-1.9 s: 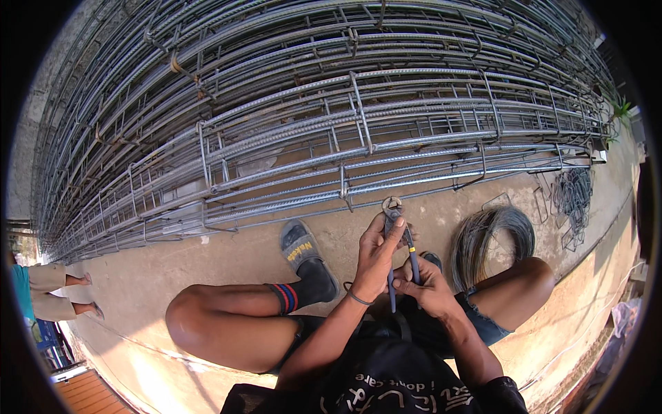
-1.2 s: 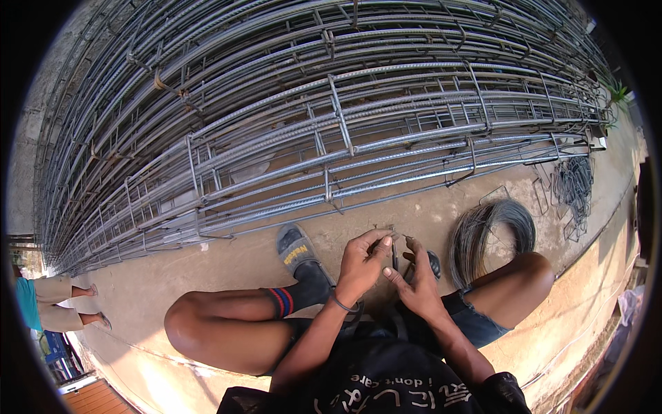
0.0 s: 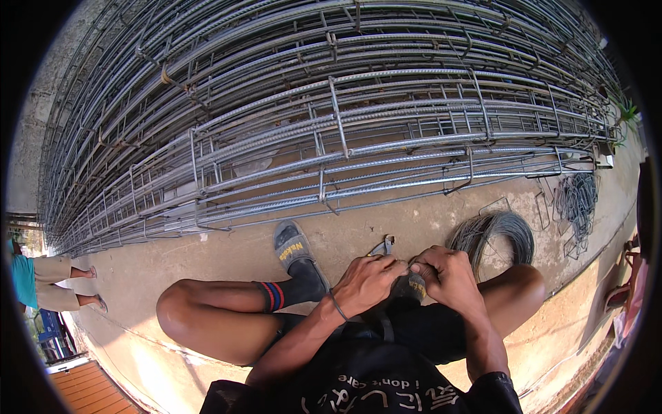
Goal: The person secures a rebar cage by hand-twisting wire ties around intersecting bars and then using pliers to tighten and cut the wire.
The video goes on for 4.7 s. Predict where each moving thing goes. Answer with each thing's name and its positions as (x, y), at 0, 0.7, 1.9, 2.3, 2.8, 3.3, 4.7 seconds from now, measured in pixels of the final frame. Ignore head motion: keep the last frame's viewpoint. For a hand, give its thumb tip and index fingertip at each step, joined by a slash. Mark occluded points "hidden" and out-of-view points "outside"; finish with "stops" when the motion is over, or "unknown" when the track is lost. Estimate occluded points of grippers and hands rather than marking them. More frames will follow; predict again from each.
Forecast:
short thin wire tie: (410, 265) (405, 269) (415, 246) (404, 247) (411, 247) (362, 208) (347, 218)
left hand: (390, 276)/(401, 268) (404, 277)/(396, 284) (338, 216)/(329, 210) (337, 221)/(328, 216) (340, 218)/(329, 215) (341, 220)/(334, 209) (343, 218)/(346, 218)
right hand: (418, 268)/(419, 264) (414, 278)/(414, 276) (425, 253)/(427, 251) (415, 255)/(418, 251) (417, 254)/(422, 251) (374, 214)/(375, 214) (354, 224)/(352, 219)

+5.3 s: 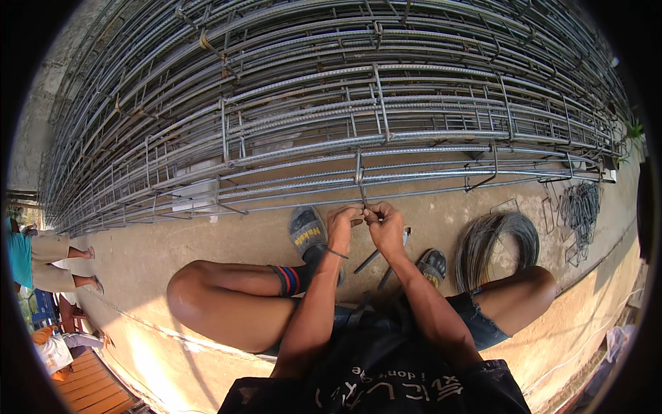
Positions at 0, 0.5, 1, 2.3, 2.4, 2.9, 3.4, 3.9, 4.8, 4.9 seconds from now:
blue-handled steel pincer pliers: (404, 237) (404, 237) (404, 237) (404, 237) (404, 237) (404, 237) (404, 237) (402, 236) (384, 215) (379, 214)
right hand: (368, 212)/(368, 211) (368, 213)/(370, 213) (359, 212)/(355, 215) (377, 210)/(379, 206) (378, 214)/(377, 202) (378, 218)/(374, 201) (368, 213)/(366, 208) (373, 253)/(399, 247) (391, 256)/(398, 234) (384, 255)/(394, 232)

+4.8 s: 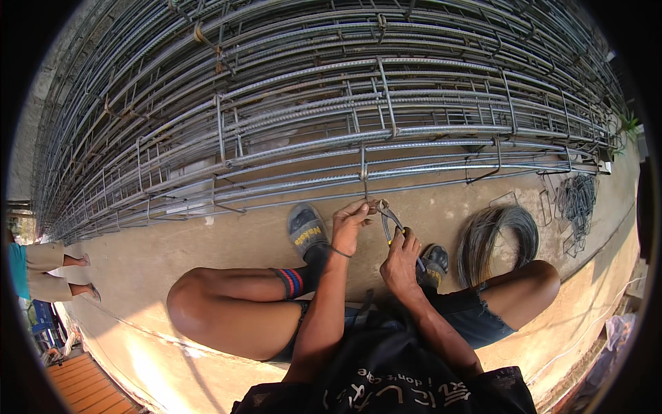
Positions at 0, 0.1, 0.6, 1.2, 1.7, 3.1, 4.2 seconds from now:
blue-handled steel pincer pliers: (386, 212) (382, 211) (378, 211) (378, 216) (385, 222) (392, 193) (380, 207)
left hand: (366, 206)/(372, 200) (366, 208)/(372, 200) (365, 211)/(369, 199) (359, 211)/(365, 202) (392, 206)/(384, 219) (409, 205)/(412, 194) (398, 198)/(395, 211)
right hand: (394, 253)/(400, 230) (386, 252)/(396, 229) (384, 244)/(392, 227) (383, 250)/(381, 241) (389, 261)/(378, 256) (431, 204)/(432, 199) (411, 250)/(420, 231)

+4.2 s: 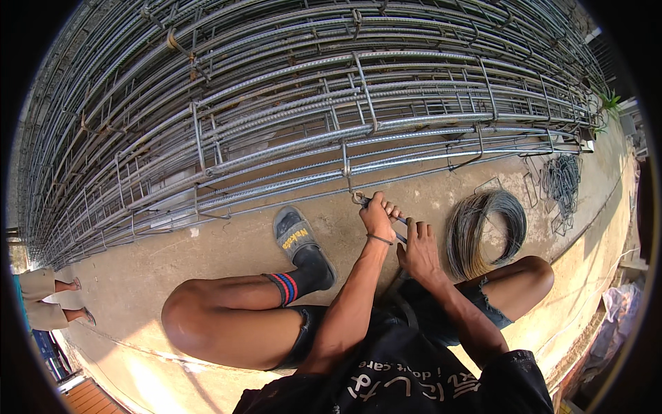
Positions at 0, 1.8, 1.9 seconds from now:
right hand: (400, 243)/(407, 224) (390, 258)/(402, 241) (397, 251)/(411, 236)

